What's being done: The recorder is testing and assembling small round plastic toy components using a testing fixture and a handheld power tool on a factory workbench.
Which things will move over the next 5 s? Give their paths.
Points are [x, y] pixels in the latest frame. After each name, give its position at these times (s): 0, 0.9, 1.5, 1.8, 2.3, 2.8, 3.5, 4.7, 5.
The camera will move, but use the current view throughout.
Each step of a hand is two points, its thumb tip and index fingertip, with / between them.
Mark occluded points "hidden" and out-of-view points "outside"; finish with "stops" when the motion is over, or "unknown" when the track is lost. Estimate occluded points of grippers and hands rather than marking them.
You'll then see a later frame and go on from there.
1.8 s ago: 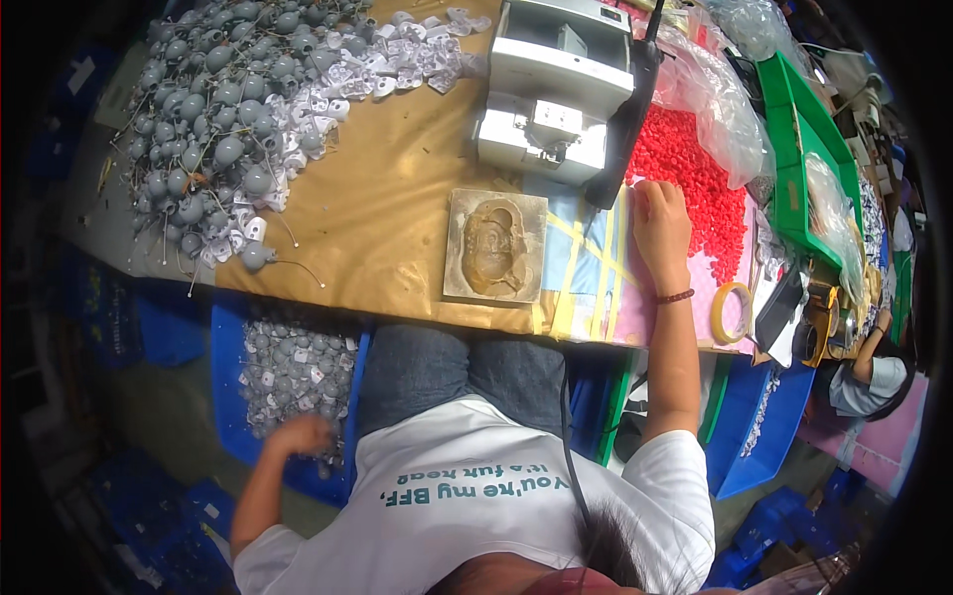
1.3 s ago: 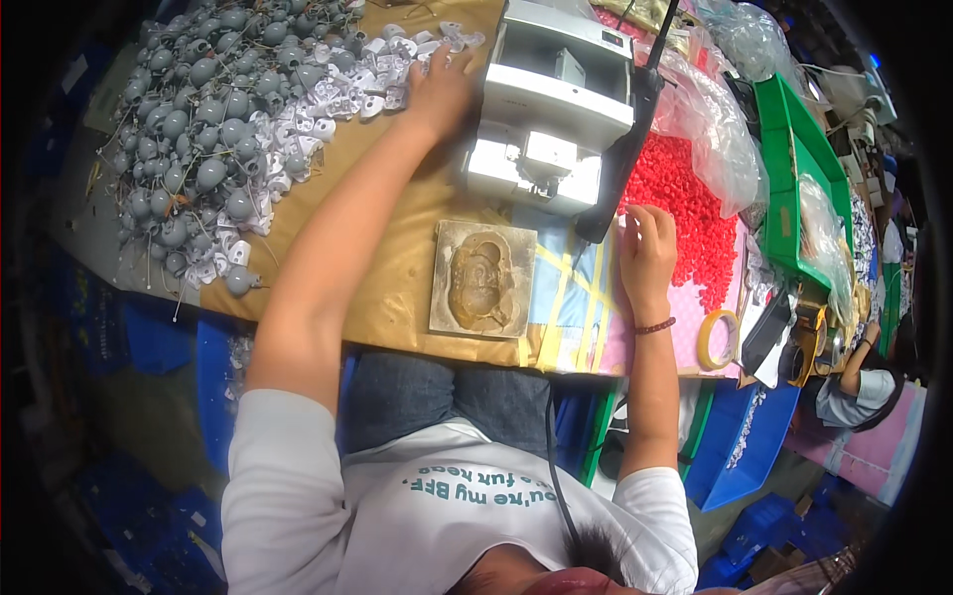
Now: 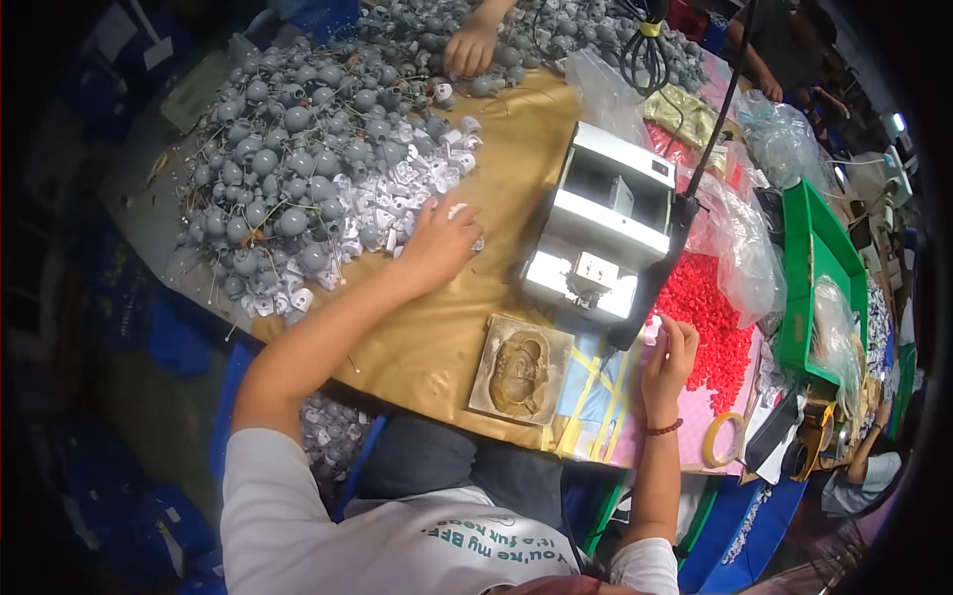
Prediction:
gray ball toy part with string: hidden hidden hidden hidden [424, 137] [443, 335] [454, 320] [495, 416] [493, 401]
gray ball toy part with string: hidden hidden hidden hidden hidden [480, 306] [528, 207] [465, 259] [465, 259]
white plastic shell piece: [459, 213] [525, 358] [526, 369] [524, 383] [527, 363] stops
bunch of white plastic shells: [424, 181] [424, 220] stops
left hand: [475, 251]/[485, 226] [517, 382]/[527, 340] [462, 123]/[460, 113] [456, 101]/[450, 99] [435, 174]/[441, 173] [452, 280]/[461, 272] [462, 328]/[455, 298] [508, 450]/[512, 366] [496, 415]/[496, 379]
right hand: [661, 336]/[662, 322] [529, 374]/[532, 365] [525, 386]/[527, 367] [531, 401]/[535, 375] [537, 371]/[532, 361] [493, 332]/[487, 298] [503, 274]/[495, 242] [520, 409]/[508, 390] [534, 393]/[524, 376]

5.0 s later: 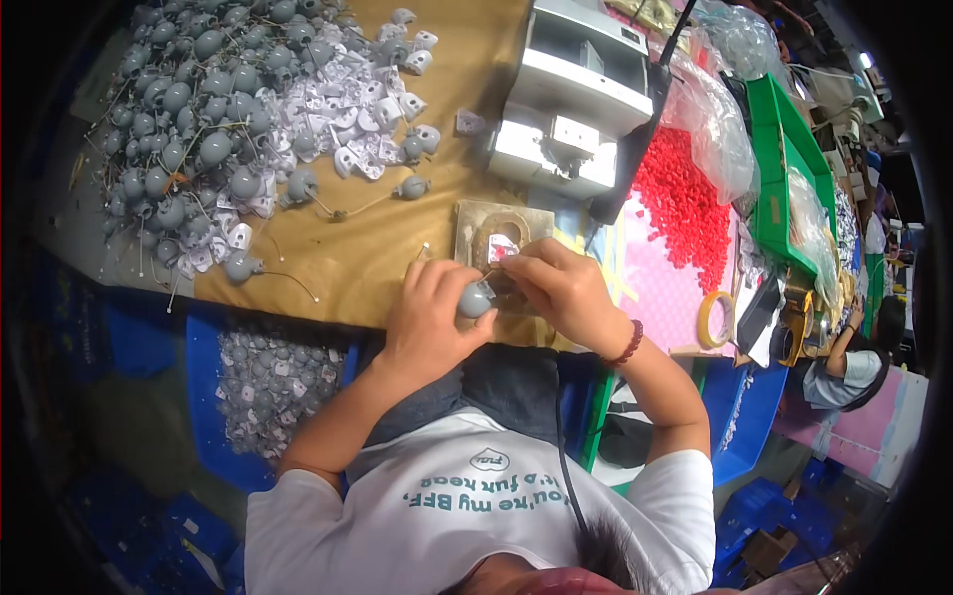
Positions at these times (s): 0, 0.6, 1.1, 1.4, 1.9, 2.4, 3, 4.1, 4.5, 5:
black electric screwdriver: [633, 141] [633, 141] [633, 141] [633, 141] [633, 141] [633, 141] [633, 141] [641, 109] [635, 156] [635, 185]
gray ball toy part with string: [475, 299] [476, 276] [517, 256] [542, 244] [583, 225] [513, 235] stops
left hand: [481, 315]/[474, 272] [483, 288]/[480, 252] [481, 283]/[501, 253] [492, 280]/[498, 259] [487, 284]/[503, 258] [485, 279]/[493, 267] [498, 262]/[501, 235] stops
right hand: [519, 281]/[505, 263] [522, 286]/[515, 267] [581, 269]/[563, 243] [577, 268]/[564, 240] [569, 244]/[570, 209] [505, 251]/[529, 234] [566, 204]/[600, 166] [554, 130]/[594, 90] [516, 194]/[555, 158] [514, 225]/[536, 174]

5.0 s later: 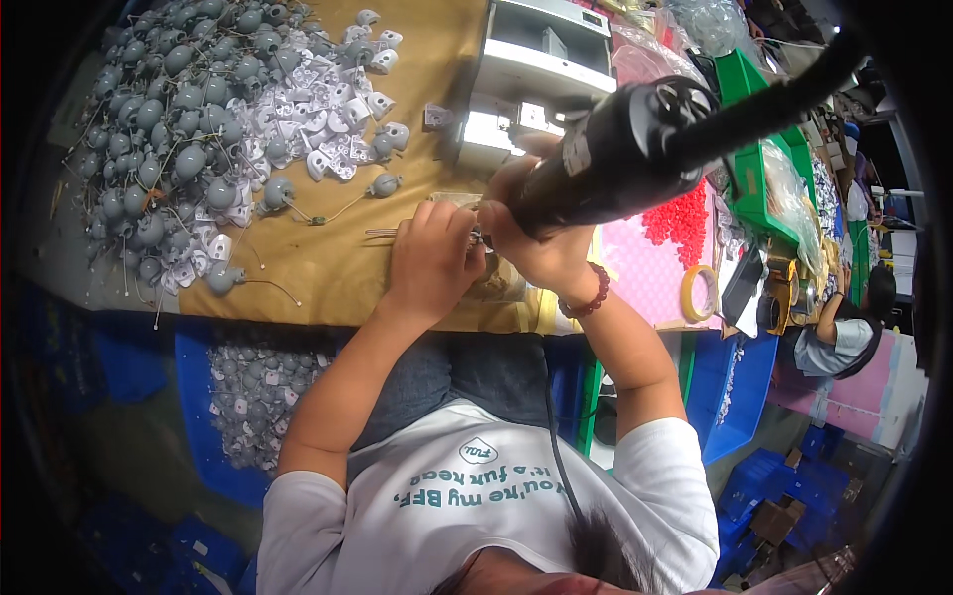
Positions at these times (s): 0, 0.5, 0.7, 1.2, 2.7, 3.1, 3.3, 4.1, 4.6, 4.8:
black electric screwdriver: [603, 164] [602, 184] [607, 164] [603, 120] stops
gray ball toy part with string: [383, 143] [383, 143] [383, 143] [383, 143] [383, 143] [383, 143] [381, 135] [373, 100] [368, 76] [422, 188]
white plastic shell piece: [436, 116] [436, 116] [436, 116] [436, 116] [436, 116] [436, 116] [440, 116] [476, 238] stops
left hand: [476, 250]/[475, 225] [473, 252]/[473, 227] [477, 248]/[472, 217] [477, 258]/[475, 229] [299, 458]/[292, 442] [361, 259]/[361, 243] [427, 129]/[433, 107] [398, 160]/[408, 134] [366, 67]/[376, 55] [430, 133]/[449, 112]
right hand: [486, 212]/[504, 160] [484, 222]/[516, 173] [516, 189]/[544, 156] [527, 218]/[530, 201] [616, 202]/[614, 192] [616, 203]/[615, 196] [613, 214]/[614, 209] [490, 260]/[484, 244] [520, 236]/[518, 211] [540, 208]/[547, 162]

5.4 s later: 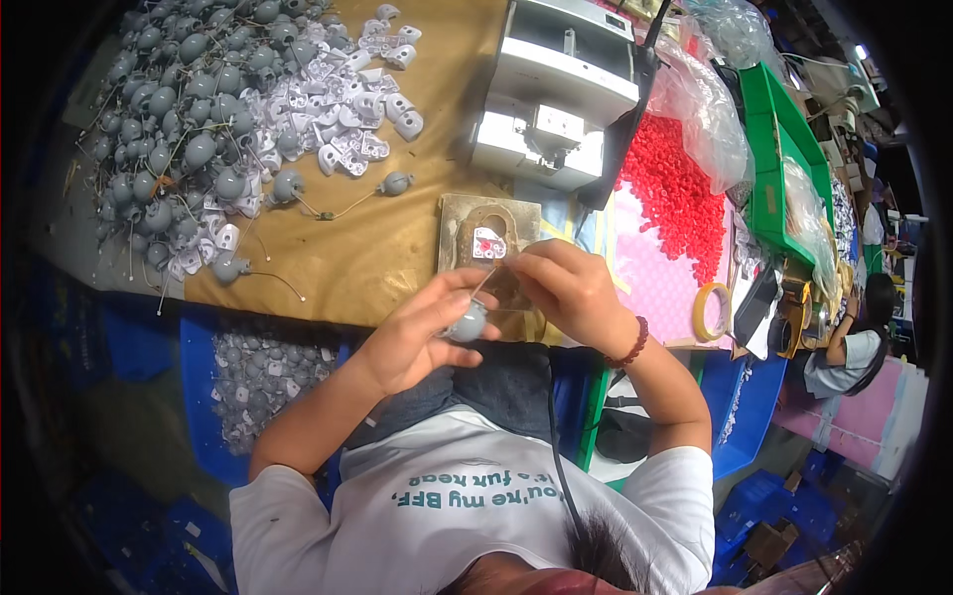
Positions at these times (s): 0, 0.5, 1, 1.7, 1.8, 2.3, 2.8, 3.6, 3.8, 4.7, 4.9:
gray ball toy part with string: [465, 320] [466, 291] [463, 289] [461, 274] hidden hidden hidden [567, 234] [548, 214] [498, 224] [498, 225]
left hand: [466, 301]/[483, 280] [469, 316]/[484, 304] [459, 316]/[475, 305] [456, 301]/[472, 295] [449, 279]/[462, 276] [444, 239]/[458, 232] [453, 269]/[473, 240] [468, 269]/[484, 247] [465, 273]/[483, 249] [480, 256]/[483, 228] [483, 256]/[485, 230]
right hand: [522, 280]/[509, 262] [502, 275]/[486, 248] [500, 282]/[483, 246] [512, 256]/[500, 234] [512, 259]/[500, 243] [507, 271]/[489, 246] [509, 279]/[502, 263] [563, 245]/[564, 222] [543, 236]/[557, 203] [514, 228]/[515, 176] [614, 144]/[649, 122]

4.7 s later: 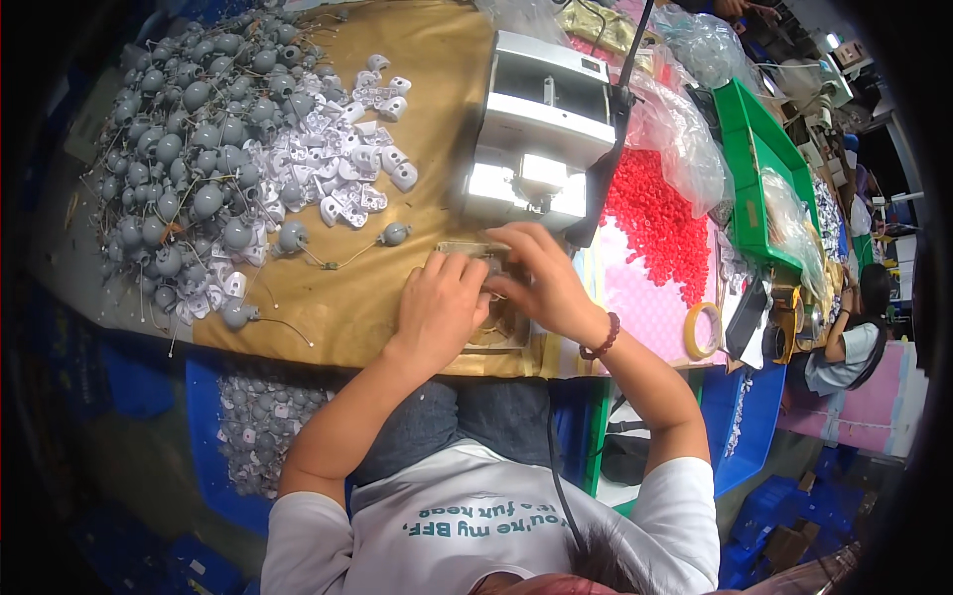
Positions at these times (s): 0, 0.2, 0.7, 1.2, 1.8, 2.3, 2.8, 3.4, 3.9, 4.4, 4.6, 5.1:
black electric screwdriver: [603, 164] [603, 164] [707, 157] [597, 126] [607, 191] [593, 242] [532, 193] [603, 172] stops
white plastic shell piece: [491, 288] [492, 289] [490, 290] [491, 289] [487, 283] [485, 285] [474, 276] hidden hidden hidden [481, 294] hidden
left hand: [478, 299]/[480, 273] [480, 299]/[481, 275] [480, 298]/[482, 270] [483, 299]/[479, 271] [482, 297]/[480, 271] [483, 297]/[481, 270] [485, 286]/[478, 252] [484, 298]/[483, 272] [487, 300]/[492, 270] [489, 298]/[495, 270] [465, 306]/[461, 275] [291, 515]/[276, 510]
right hand: [508, 271]/[506, 223] [597, 185]/[629, 160] [625, 144]/[676, 104] [525, 152]/[562, 118] [502, 231]/[521, 224] [492, 274]/[522, 224] [469, 263]/[497, 214] [564, 249]/[578, 225] [513, 234]/[501, 235] [537, 222]/[523, 226] [534, 215]/[513, 217] [613, 278]/[602, 272]

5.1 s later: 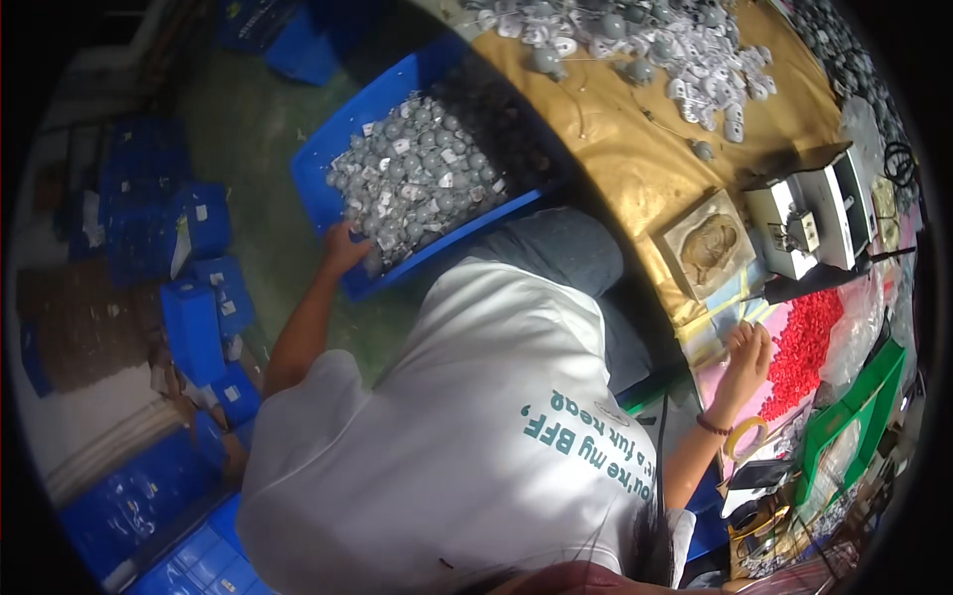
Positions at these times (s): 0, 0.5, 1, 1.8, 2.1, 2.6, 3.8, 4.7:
gray ball toy part with string: [640, 70] [640, 70] [640, 70] [640, 70] [640, 70] [640, 70] [642, 76] [694, 252]
left hand: [361, 232]/[352, 218] [584, 131]/[598, 118] [727, 131]/[735, 132] [702, 248]/[721, 240] [709, 257]/[720, 245] [695, 251]/[709, 249] [632, 100]/[643, 96] [691, 272]/[693, 260]
right hand: [758, 338]/[755, 327] [770, 358]/[776, 346] [777, 352]/[781, 352] [726, 270]/[735, 270] [732, 266]/[742, 266] [814, 300]/[819, 299] [707, 261]/[723, 243] [715, 278]/[721, 263]

